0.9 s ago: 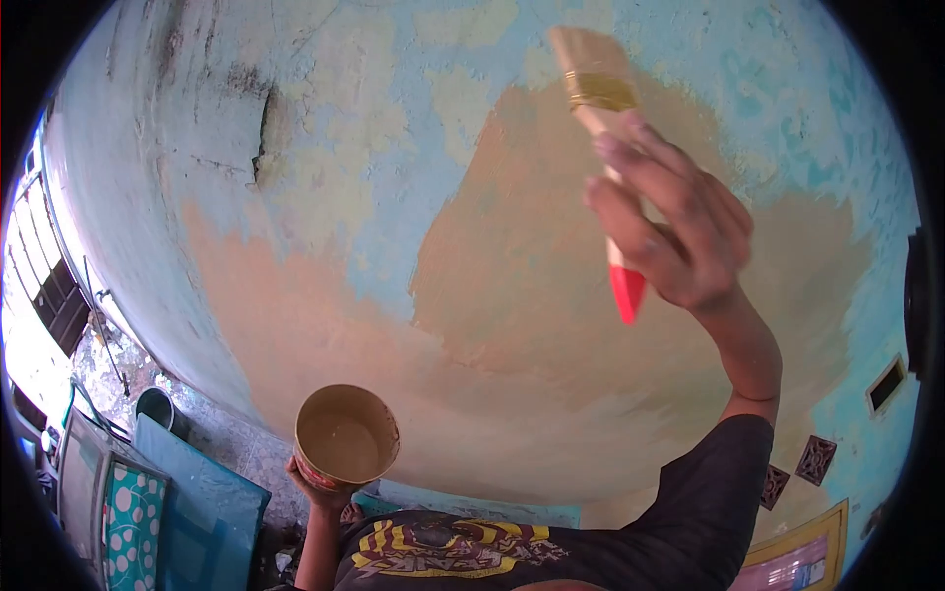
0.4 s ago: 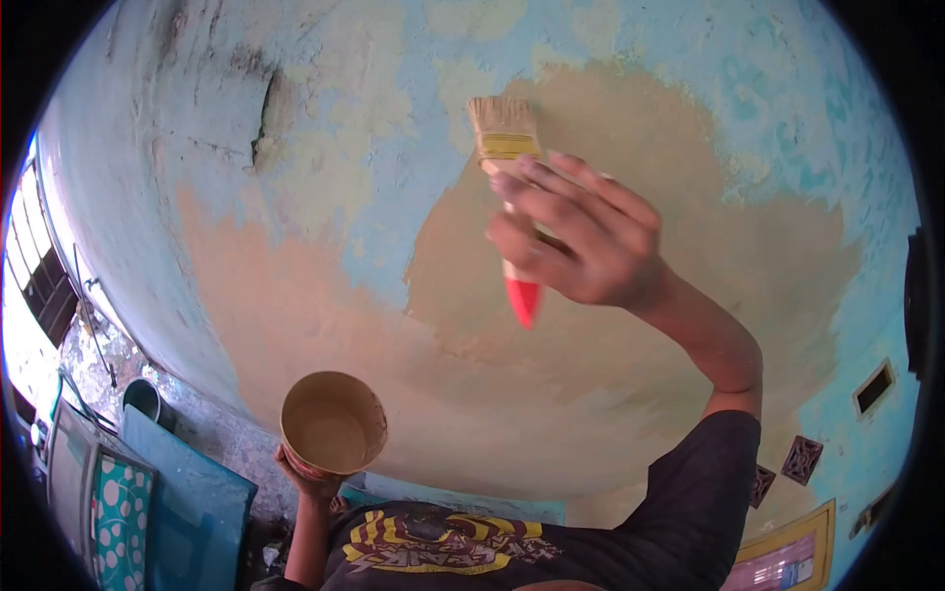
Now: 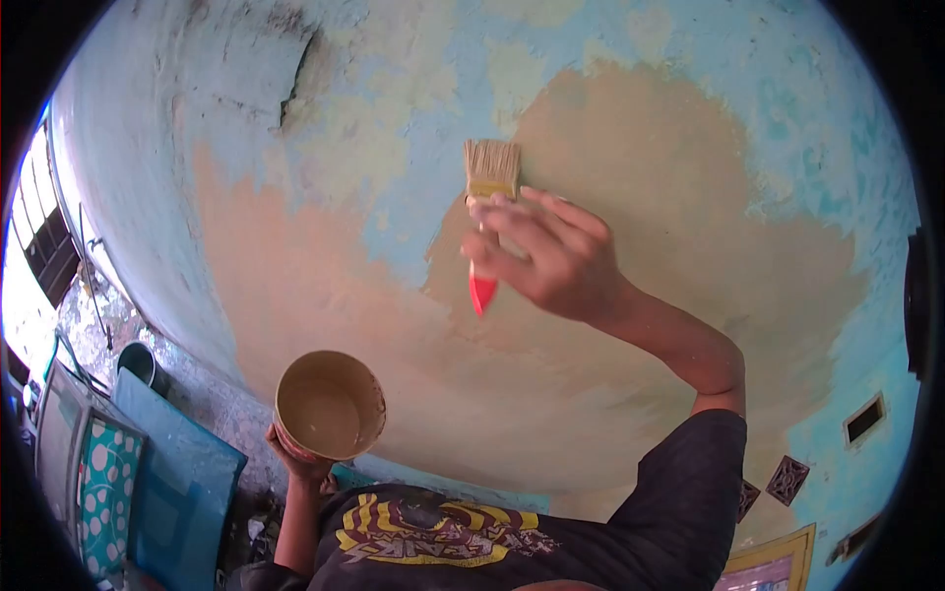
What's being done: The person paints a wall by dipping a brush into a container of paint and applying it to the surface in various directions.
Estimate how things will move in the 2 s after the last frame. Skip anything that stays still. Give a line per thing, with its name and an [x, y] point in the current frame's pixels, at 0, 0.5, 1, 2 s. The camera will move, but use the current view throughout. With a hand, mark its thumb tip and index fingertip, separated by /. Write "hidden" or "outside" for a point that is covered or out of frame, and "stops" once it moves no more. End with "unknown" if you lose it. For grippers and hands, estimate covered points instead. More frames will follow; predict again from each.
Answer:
wooden paintbrush with red tip: [487, 219] [354, 427] [390, 418] [418, 392]
can of tan paint: [329, 406] [334, 406] [351, 418] [343, 410]
right hand: [478, 243]/[483, 243] [362, 436]/[358, 423] [382, 414]/[393, 410] [425, 385]/[423, 382]

